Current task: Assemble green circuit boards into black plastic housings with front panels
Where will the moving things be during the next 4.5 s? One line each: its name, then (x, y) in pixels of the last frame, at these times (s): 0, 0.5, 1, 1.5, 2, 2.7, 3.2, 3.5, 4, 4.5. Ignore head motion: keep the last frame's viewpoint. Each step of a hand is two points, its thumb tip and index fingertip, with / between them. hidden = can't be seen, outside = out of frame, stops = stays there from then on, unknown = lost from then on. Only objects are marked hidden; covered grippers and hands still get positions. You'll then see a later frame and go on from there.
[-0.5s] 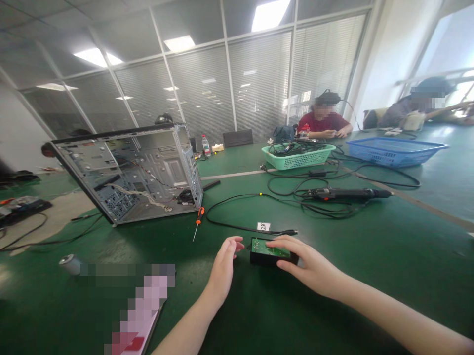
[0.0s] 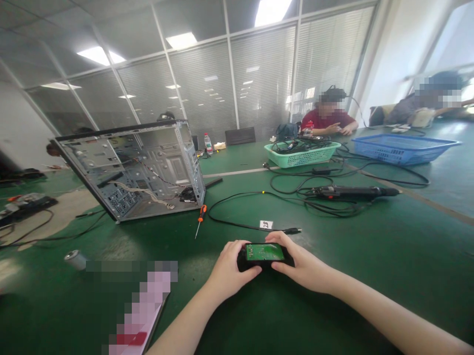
black plastic housing: (265, 259) (268, 261) (270, 262) (271, 262) (274, 254) (272, 251) (271, 255) (271, 259) (275, 266) (267, 258)
green circuit board: (264, 252) (267, 254) (270, 255) (270, 255) hidden hidden (269, 249) (271, 254) (274, 260) (267, 251)
left hand: (258, 269)/(254, 247) (260, 271)/(256, 248) (261, 273)/(256, 250) (261, 272)/(256, 250) (264, 265)/(259, 245) (260, 255)/(256, 240) (260, 266)/(257, 245) (262, 272)/(260, 248) (253, 260)/(254, 237) (264, 274)/(253, 243)
right hand: (277, 265)/(268, 243) (278, 266)/(268, 242) (281, 270)/(270, 245) (283, 268)/(273, 245) (278, 242)/(276, 252) (278, 241)/(274, 247) (285, 258)/(272, 234) (283, 257)/(269, 239) (261, 248)/(261, 248) (281, 249)/(281, 245)

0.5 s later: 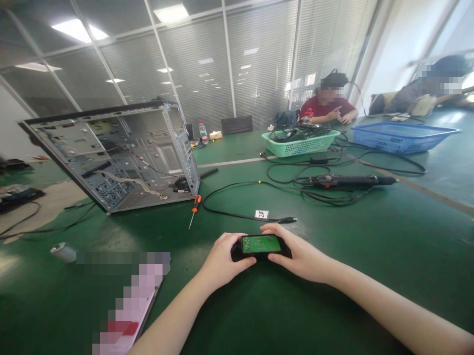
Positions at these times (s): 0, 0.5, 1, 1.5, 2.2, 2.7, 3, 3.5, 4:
black plastic housing: (261, 250) (264, 252) (265, 251) (268, 244) (267, 241) (265, 245) (265, 249) (269, 256) (261, 248)
left hand: (253, 260)/(250, 238) (255, 262)/(250, 240) (255, 262)/(250, 240) (257, 255)/(253, 235) (253, 245)/(250, 230) (254, 256)/(251, 235) (255, 262)/(255, 238) (247, 250)/(249, 227) (258, 264)/(247, 233)
right hand: (272, 255)/(262, 232) (275, 259)/(265, 235) (277, 257)/(268, 235) (273, 232)/(270, 242) (272, 231)/(268, 237) (279, 248)/(267, 224) (277, 247)/(264, 229) (255, 238)/(255, 238) (276, 239)/(275, 235)

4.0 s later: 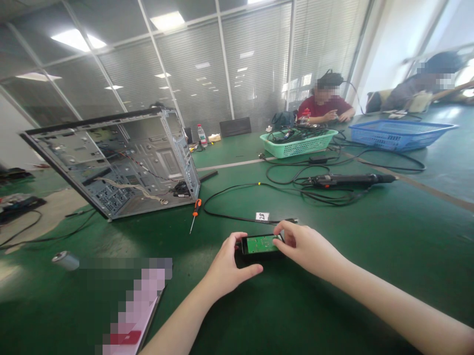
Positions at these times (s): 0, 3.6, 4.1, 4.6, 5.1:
left hand: (259, 267)/(248, 236) (244, 235)/(247, 248) (240, 236)/(248, 251) (256, 260)/(251, 238) (257, 260)/(253, 244)

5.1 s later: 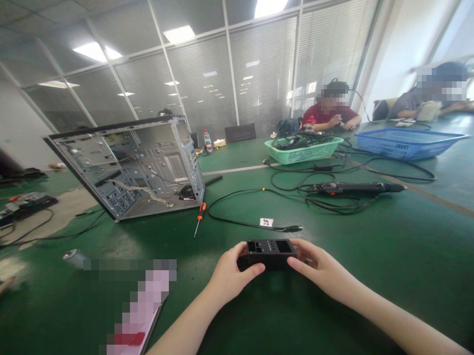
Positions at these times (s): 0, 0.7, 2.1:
black plastic housing: (270, 253) (269, 260) (350, 239)
left hand: (262, 266)/(258, 249) (259, 272)/(259, 246) (245, 254)/(251, 239)
right hand: (288, 260)/(285, 246) (289, 252)/(281, 246) (361, 251)/(364, 236)

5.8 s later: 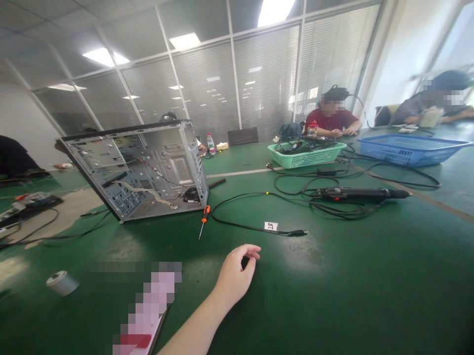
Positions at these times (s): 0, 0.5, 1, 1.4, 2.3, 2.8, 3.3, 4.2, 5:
black plastic housing with green circuit board: hidden hidden (361, 247) (276, 254) (276, 257) (286, 267) (285, 264) stops
left hand: (252, 258)/(261, 251) (252, 258)/(261, 251) (254, 252)/(258, 246) (265, 269)/(255, 238) (265, 272)/(261, 249) (279, 288)/(276, 281) (266, 274)/(265, 265) (259, 253)/(260, 254) (266, 262)/(265, 258)

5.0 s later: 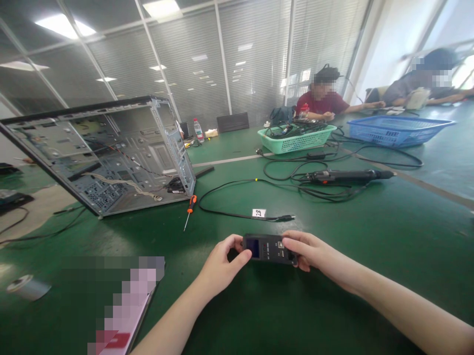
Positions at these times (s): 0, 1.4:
black plastic housing with green circuit board: (268, 249) (256, 250)
left hand: (250, 250)/(250, 247) (240, 242)/(249, 245)
right hand: (279, 239)/(277, 245) (276, 291)/(250, 258)

